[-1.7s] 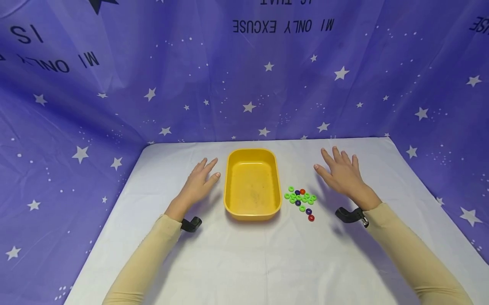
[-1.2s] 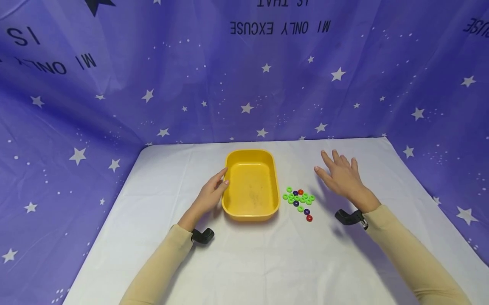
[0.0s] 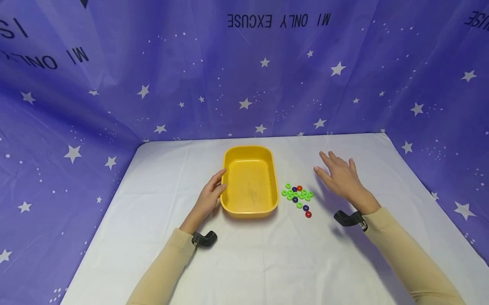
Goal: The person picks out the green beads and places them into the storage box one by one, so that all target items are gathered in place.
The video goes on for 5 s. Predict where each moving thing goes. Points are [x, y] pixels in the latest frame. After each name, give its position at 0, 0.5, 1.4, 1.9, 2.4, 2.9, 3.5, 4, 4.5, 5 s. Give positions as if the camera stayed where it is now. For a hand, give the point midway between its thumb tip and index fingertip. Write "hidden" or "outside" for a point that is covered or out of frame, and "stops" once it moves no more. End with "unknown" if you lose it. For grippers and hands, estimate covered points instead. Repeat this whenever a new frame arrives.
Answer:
green bead: [311, 194] [311, 194] [311, 194] [311, 194] [311, 193] [311, 191] [303, 180] [284, 171] [259, 173] [244, 183]
right hand: [318, 160] [317, 172] [310, 191] [309, 194] [310, 195] [311, 193] [301, 182] [282, 172] [257, 174] [240, 184]

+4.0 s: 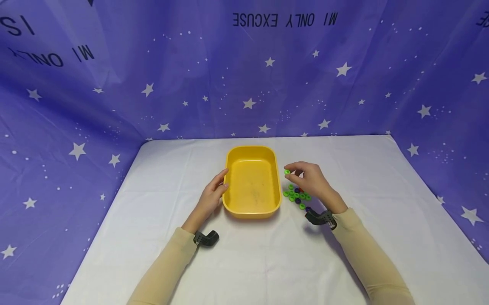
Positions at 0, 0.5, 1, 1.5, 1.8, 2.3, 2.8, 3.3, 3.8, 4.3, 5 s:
green bead: [287, 172] [261, 174] [246, 183] [238, 190] [238, 196] [239, 200] stops
right hand: [285, 173] [259, 175] [243, 184] [235, 192] [235, 198] [236, 201] [236, 203] [235, 202] [236, 199] [250, 180] [296, 180]

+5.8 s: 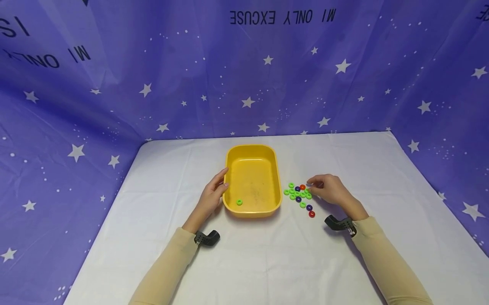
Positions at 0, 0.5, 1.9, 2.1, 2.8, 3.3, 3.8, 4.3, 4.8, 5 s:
green bead: [308, 191] [308, 189] [306, 180] [297, 175] [258, 177] [242, 187] [242, 195] [243, 199] stops
right hand: [308, 187] [308, 187] [306, 181] [295, 177] [256, 178] [240, 189] [241, 196] [242, 201] stops

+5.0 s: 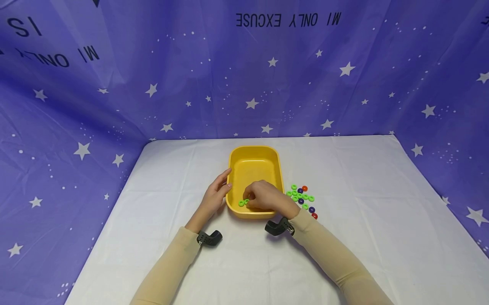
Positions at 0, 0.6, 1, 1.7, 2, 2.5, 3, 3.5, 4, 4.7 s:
right hand: [244, 204] [244, 202] [245, 193] [280, 173] [290, 176] [294, 182] [292, 186] [291, 187] [292, 186] [293, 180]

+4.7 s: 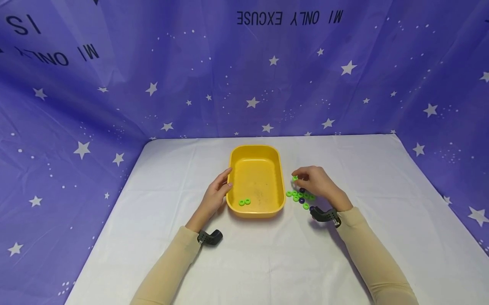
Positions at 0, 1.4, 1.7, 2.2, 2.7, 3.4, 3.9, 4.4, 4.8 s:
green bead: [295, 178] [250, 183] [247, 190] [249, 194] [250, 197] stops
right hand: [294, 179] [249, 185] [245, 192] [248, 196] [249, 199] [249, 199] [247, 191] [272, 174] [288, 180]

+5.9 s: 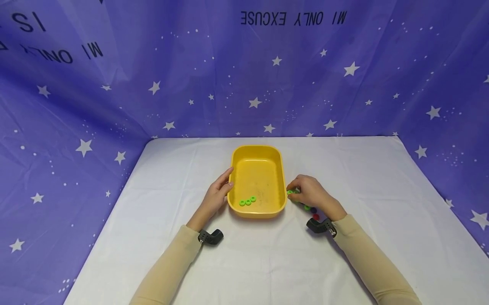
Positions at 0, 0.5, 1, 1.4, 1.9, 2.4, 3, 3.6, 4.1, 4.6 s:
green bead: [290, 192] [290, 191] [290, 188] [289, 179] [276, 173] [259, 178] [252, 187] [254, 192] stops
right hand: [287, 195] [288, 193] [288, 190] [287, 181] [274, 176] [256, 180] [249, 190] [252, 193] stops

